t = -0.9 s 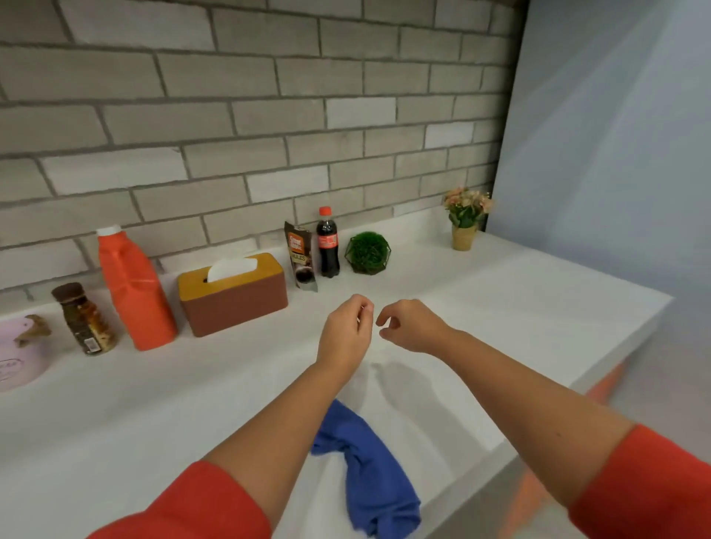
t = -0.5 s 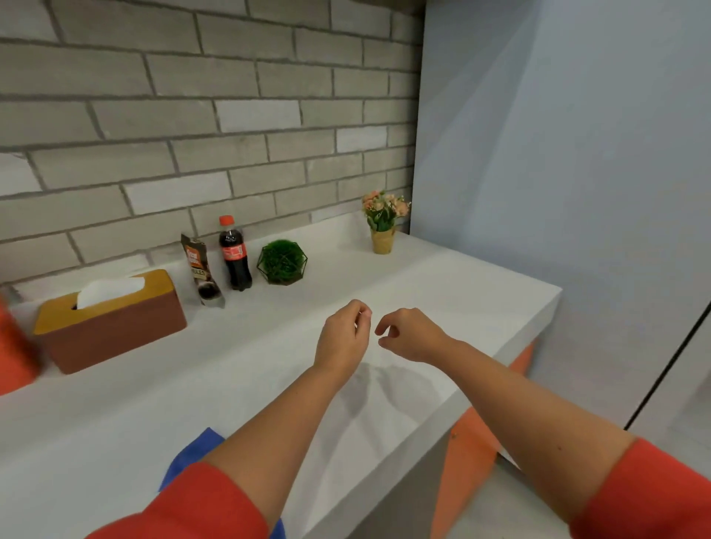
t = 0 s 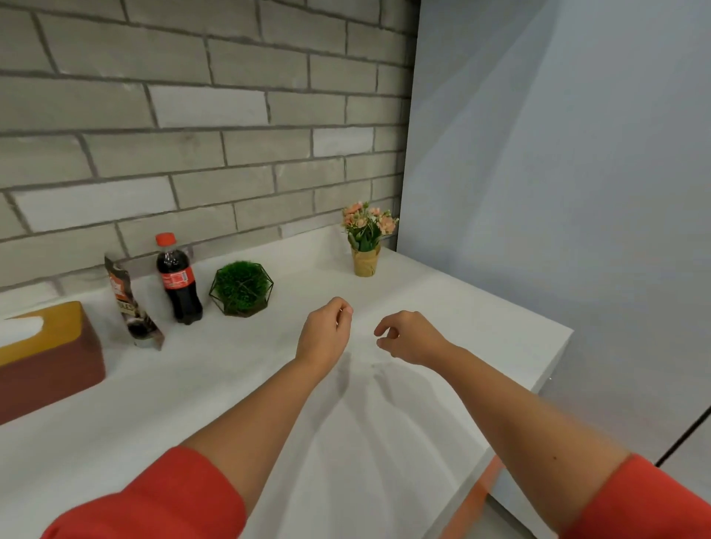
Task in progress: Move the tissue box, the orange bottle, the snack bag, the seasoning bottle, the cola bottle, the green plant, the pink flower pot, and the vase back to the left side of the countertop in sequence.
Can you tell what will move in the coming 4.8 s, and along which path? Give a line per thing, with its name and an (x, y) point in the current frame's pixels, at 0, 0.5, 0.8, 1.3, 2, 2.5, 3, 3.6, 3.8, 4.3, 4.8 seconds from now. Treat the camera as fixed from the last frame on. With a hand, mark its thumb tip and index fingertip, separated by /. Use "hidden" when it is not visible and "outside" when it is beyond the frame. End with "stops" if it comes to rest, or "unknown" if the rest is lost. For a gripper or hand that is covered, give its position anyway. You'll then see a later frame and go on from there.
peach flowers in tan pot: (367, 237) (367, 237) (367, 237) (366, 236) (351, 236) (262, 262) outside outside outside outside outside
left hand: (345, 307)/(349, 314) (359, 283)/(353, 278) (359, 269)/(351, 268) (358, 244)/(352, 249) (345, 245)/(343, 252) (251, 278)/(248, 286) outside outside outside outside outside
right hand: (380, 337)/(376, 333) (386, 293)/(390, 275) (380, 283)/(390, 257) (362, 272)/(370, 245) (348, 272)/(354, 253) (261, 314)/(266, 280) outside/(35, 401) outside outside outside outside

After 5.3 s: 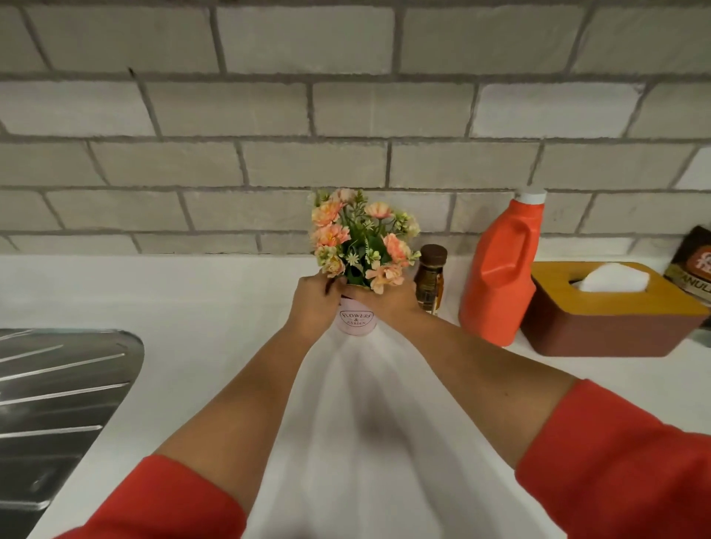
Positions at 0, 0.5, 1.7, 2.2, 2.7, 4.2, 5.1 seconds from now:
peach flowers in tan pot: (361, 247) (360, 256) (356, 261) stops
left hand: (337, 277)/(339, 287) (335, 282)/(337, 287) (445, 352)/(437, 330) (695, 453)/(694, 424) outside outside outside
right hand: (330, 286)/(362, 263) (337, 287)/(364, 262) (468, 354)/(470, 347) outside outside outside outside

